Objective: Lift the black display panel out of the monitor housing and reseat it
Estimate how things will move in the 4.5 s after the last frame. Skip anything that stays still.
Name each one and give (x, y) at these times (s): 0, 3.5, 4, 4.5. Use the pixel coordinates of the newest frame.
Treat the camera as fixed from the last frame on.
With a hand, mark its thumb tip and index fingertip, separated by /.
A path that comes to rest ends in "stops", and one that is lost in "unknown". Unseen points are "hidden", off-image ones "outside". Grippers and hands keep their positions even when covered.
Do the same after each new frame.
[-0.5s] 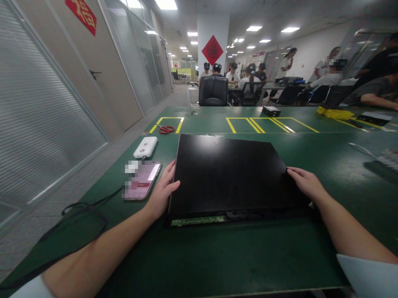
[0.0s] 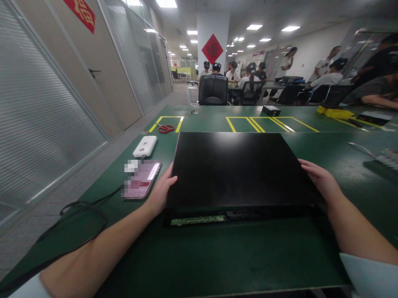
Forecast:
black display panel: (236, 165) hidden hidden (292, 150)
left hand: (179, 176)/(182, 158) (219, 222)/(211, 229) (190, 201)/(198, 193) (190, 199)/(198, 192)

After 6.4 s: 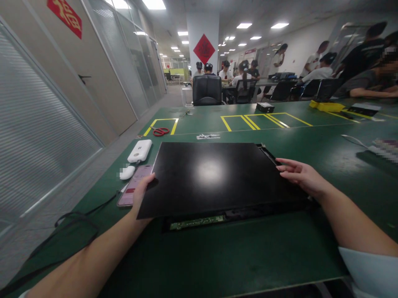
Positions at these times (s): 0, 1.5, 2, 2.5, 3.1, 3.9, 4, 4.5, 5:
black display panel: (218, 175) (229, 176) stops
left hand: (158, 173)/(162, 170) (177, 178)/(181, 176) (180, 183)/(182, 177) (180, 184)/(182, 176) (179, 182)/(181, 174) (176, 177)/(179, 168) (176, 177)/(179, 169) (174, 176)/(181, 168) (175, 180)/(181, 168)

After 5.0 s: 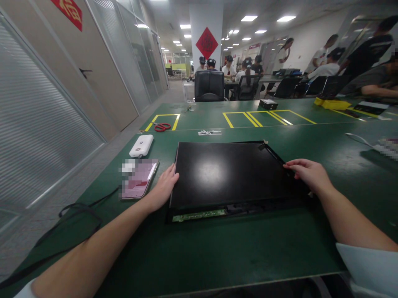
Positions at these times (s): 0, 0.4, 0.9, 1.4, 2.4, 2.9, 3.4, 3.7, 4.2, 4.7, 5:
left hand: (176, 175)/(182, 164) (177, 173)/(180, 163) (185, 183)/(184, 173) (187, 187)/(185, 172) (187, 189)/(181, 174) (186, 190)/(180, 175) (187, 191)/(183, 171) (189, 210)/(197, 194) (188, 209)/(196, 197) stops

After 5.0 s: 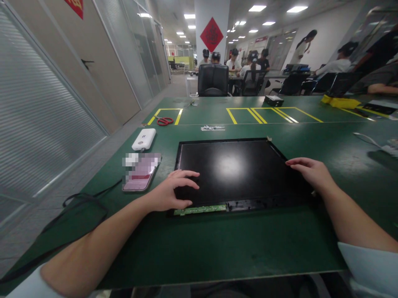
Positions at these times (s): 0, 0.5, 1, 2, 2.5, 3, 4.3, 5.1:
left hand: (188, 202)/(197, 190) (191, 194)/(197, 187) (179, 174)/(180, 161) (178, 174)/(184, 166) (177, 174)/(182, 163) (178, 169)/(177, 154) (178, 171)/(173, 156) unknown

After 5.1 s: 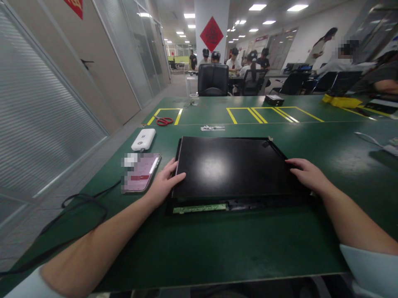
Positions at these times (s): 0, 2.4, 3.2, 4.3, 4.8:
black display panel: (233, 164) (243, 159) (262, 151) hidden hidden
right hand: (290, 168)/(284, 164) (312, 162)/(308, 150) (339, 158)/(329, 144) unknown

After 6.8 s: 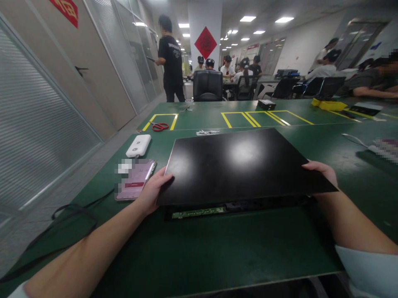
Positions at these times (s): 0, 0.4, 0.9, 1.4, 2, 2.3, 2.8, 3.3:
black display panel: (235, 164) (226, 167) (224, 170) (225, 170) stops
left hand: (177, 174)/(181, 165) (178, 176)/(178, 165) (178, 177)/(177, 166) (179, 177)/(179, 166) (179, 177)/(180, 167) (180, 177)/(180, 167) (184, 180)/(180, 169) (183, 178)/(183, 167)
right hand: (300, 166)/(289, 157) (286, 166)/(284, 158) (285, 166)/(285, 160) (287, 169)/(284, 162) (287, 169)/(285, 163) (287, 169)/(285, 163) (289, 167)/(287, 162) (291, 165)/(289, 162)

